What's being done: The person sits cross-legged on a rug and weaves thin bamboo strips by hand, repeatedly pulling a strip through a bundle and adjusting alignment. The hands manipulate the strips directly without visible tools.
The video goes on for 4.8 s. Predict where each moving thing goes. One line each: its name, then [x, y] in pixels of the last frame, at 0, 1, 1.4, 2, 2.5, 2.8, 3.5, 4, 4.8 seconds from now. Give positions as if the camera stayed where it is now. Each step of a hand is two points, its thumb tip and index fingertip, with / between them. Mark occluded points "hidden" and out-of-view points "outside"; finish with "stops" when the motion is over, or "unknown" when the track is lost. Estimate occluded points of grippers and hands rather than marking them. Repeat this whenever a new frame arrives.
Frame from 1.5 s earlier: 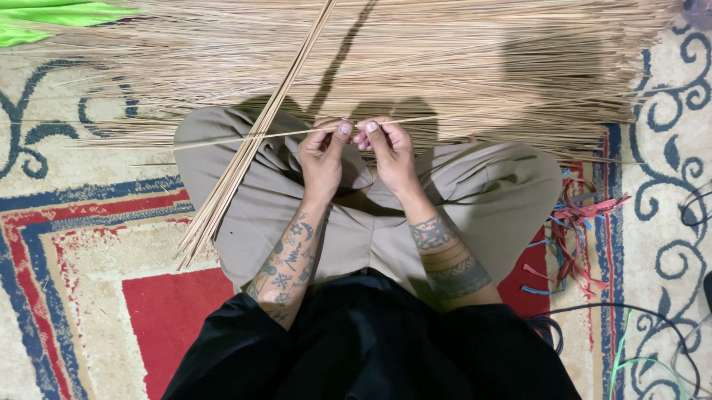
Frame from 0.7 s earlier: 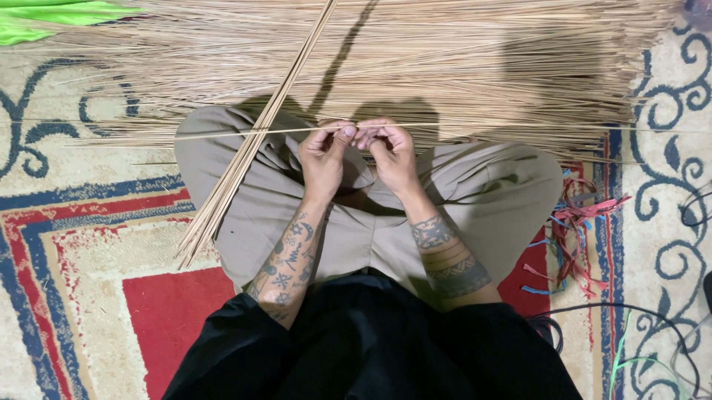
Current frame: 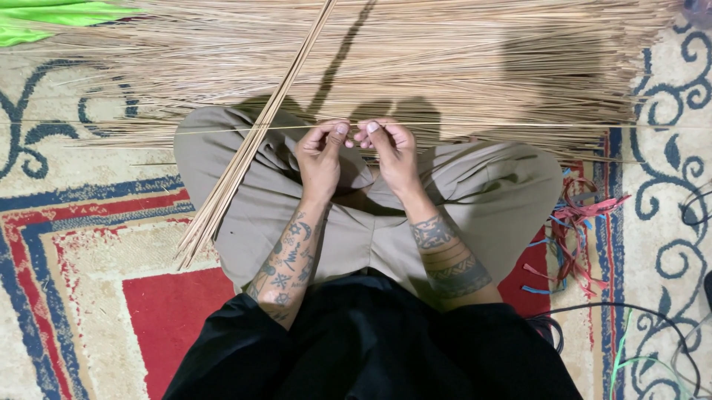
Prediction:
single thin bamboo strip: [349, 126] [349, 125] [345, 127] [344, 127] [342, 125] [338, 127] stops

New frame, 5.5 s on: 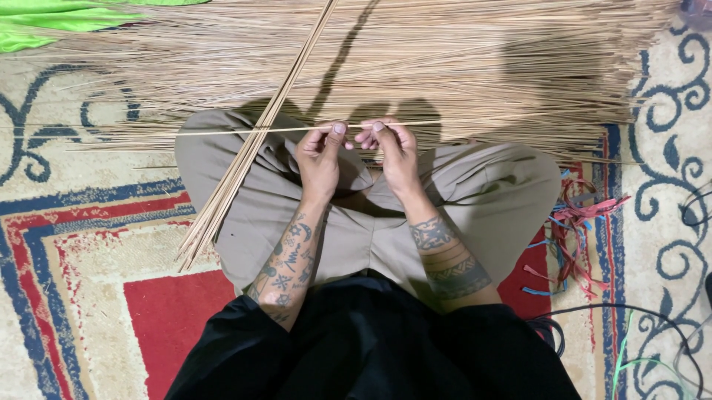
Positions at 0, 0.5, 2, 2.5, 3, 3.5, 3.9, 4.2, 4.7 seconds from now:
single thin bamboo strip: [332, 128] [328, 120] [328, 129] [323, 126] [323, 131] [320, 133] stops
left hand: [340, 126]/[345, 126] [318, 118]/[325, 123] [348, 128]/[351, 117] [329, 122]/[336, 122] [342, 125]/[348, 125] [343, 125]/[350, 127] [347, 127]/[354, 129] [349, 126]/[354, 129] [343, 125]/[350, 134]
right hand: [376, 125]/[361, 124] [405, 116]/[381, 111] [377, 121]/[362, 117] [372, 128]/[365, 118] [368, 128]/[358, 123] [359, 135]/[355, 124] [361, 135]/[358, 123] [361, 132]/[357, 124] [363, 138]/[354, 124]

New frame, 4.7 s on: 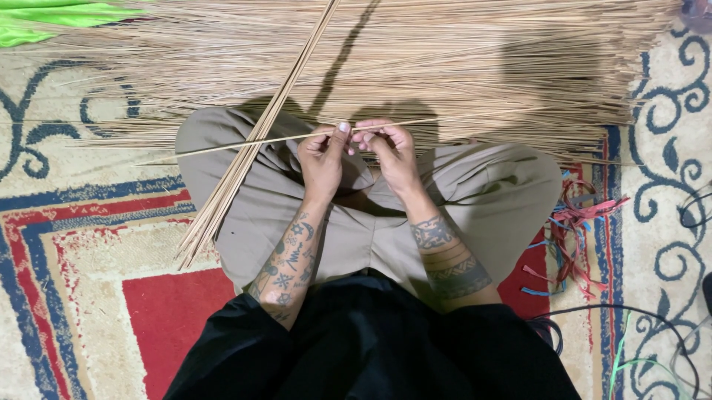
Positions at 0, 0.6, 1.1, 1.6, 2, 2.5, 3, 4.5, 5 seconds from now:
single thin bamboo strip: [316, 134] [313, 134] [313, 141] [314, 136] [312, 130] [316, 93] [355, 69] [304, 130] [295, 126]
left hand: [344, 124]/[351, 133] [342, 123]/[350, 130] [352, 128]/[357, 132] [348, 127]/[356, 130] [344, 125]/[347, 127] [386, 137]/[386, 126] [389, 72]/[400, 66] [357, 116]/[356, 100] [342, 122]/[346, 113]
right hand: [363, 137]/[355, 123] [361, 138]/[359, 119] [368, 128]/[362, 126] [383, 123]/[362, 124] [360, 151]/[352, 128] [440, 68]/[416, 77] [432, 67]/[412, 74] [408, 106]/[390, 112] [385, 109]/[369, 111]

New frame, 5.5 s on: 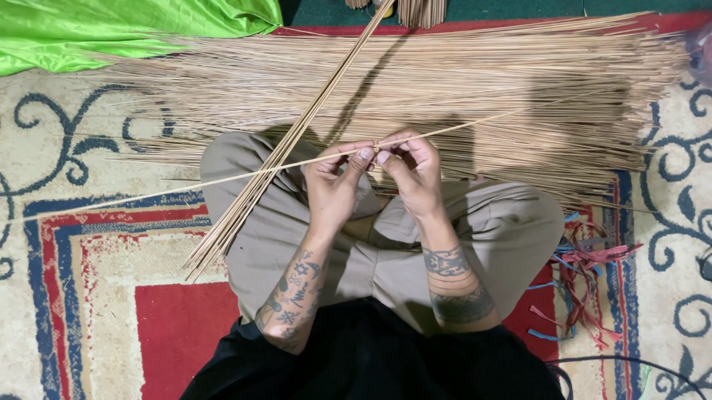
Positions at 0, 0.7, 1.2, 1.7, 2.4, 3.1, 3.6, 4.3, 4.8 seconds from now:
single thin bamboo strip: [317, 160] [316, 159] [316, 162] [315, 174] [311, 162] [309, 170] [305, 154] [305, 143] [299, 148]
left hand: [370, 149]/[372, 142] [368, 150]/[373, 147] [373, 156]/[375, 150] [375, 157]/[381, 154] [373, 155]/[371, 150] [373, 156]/[373, 150] [359, 148]/[363, 149] [340, 141]/[347, 141] [354, 148]/[359, 146]
right hand: [378, 154]/[378, 144] [380, 156]/[379, 149] [382, 157]/[379, 152] [389, 155]/[384, 152] [376, 158]/[377, 152] [379, 155]/[381, 150] [386, 143]/[372, 152] [396, 144]/[387, 145] [385, 147]/[376, 133]

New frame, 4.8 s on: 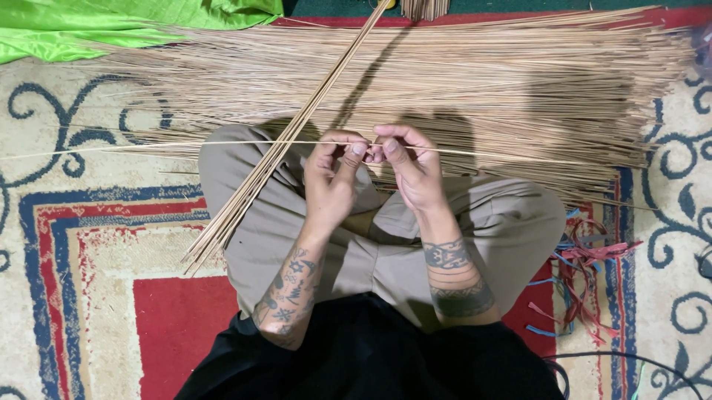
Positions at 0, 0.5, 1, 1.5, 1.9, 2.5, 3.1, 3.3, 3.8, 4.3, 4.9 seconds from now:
single thin bamboo strip: [300, 142] [277, 127] [289, 123] [274, 138] [318, 50] [418, 24] [474, 51] [476, 49] [448, 60] [489, 63] [449, 47]
left hand: [358, 142]/[362, 141] [292, 120]/[295, 122] [255, 120]/[260, 123] [330, 125]/[340, 112] [352, 60]/[376, 65] [378, 102]/[392, 96] [406, 175]/[417, 176] [404, 174]/[415, 173] [398, 177]/[407, 171] [393, 185]/[405, 181] [383, 167]/[393, 161]
right hand: [388, 142]/[379, 127] [533, 105]/[540, 91] [501, 109]/[504, 106] [449, 116]/[453, 124] [436, 116]/[434, 107] [396, 134]/[402, 103] [432, 113]/[430, 101] [429, 115]/[428, 101] [413, 131]/[416, 102] [439, 118]/[447, 89] [397, 153]/[388, 129]

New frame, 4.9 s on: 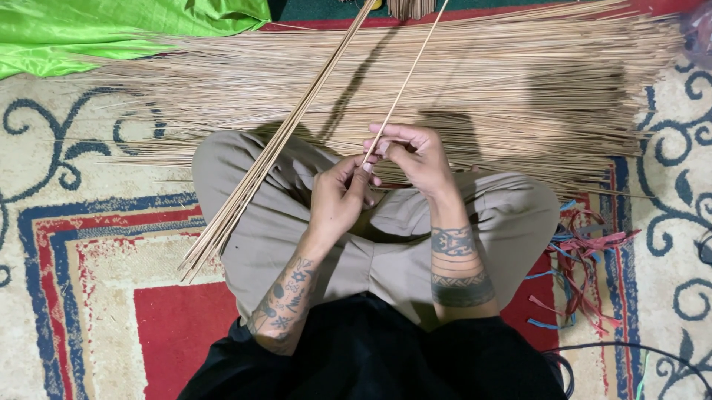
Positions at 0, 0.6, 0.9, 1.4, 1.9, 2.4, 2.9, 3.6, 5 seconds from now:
single thin bamboo strip: [425, 42] [427, 47] [450, 48] [428, 47] [423, 56] [430, 53] [429, 40] [372, 68] hidden
small bundle of bamboo strips: [288, 126] [288, 126] [288, 126] [288, 126] [288, 126] [288, 126] [288, 126] [288, 126] [521, 65]
left hand: [366, 165]/[377, 158] [370, 168]/[387, 164] [374, 171]/[391, 167] [371, 156]/[384, 160] [373, 170]/[388, 164] [372, 166]/[391, 167] [363, 160]/[368, 161] [299, 206]/[256, 175] [340, 154]/[360, 155]
right hand: [381, 149]/[370, 126] [391, 131]/[383, 115] [407, 120]/[404, 108] [390, 131]/[384, 125] [398, 131]/[390, 127] [400, 126]/[394, 119] [375, 130]/[372, 121] [322, 161]/[318, 149] [393, 137]/[373, 136]

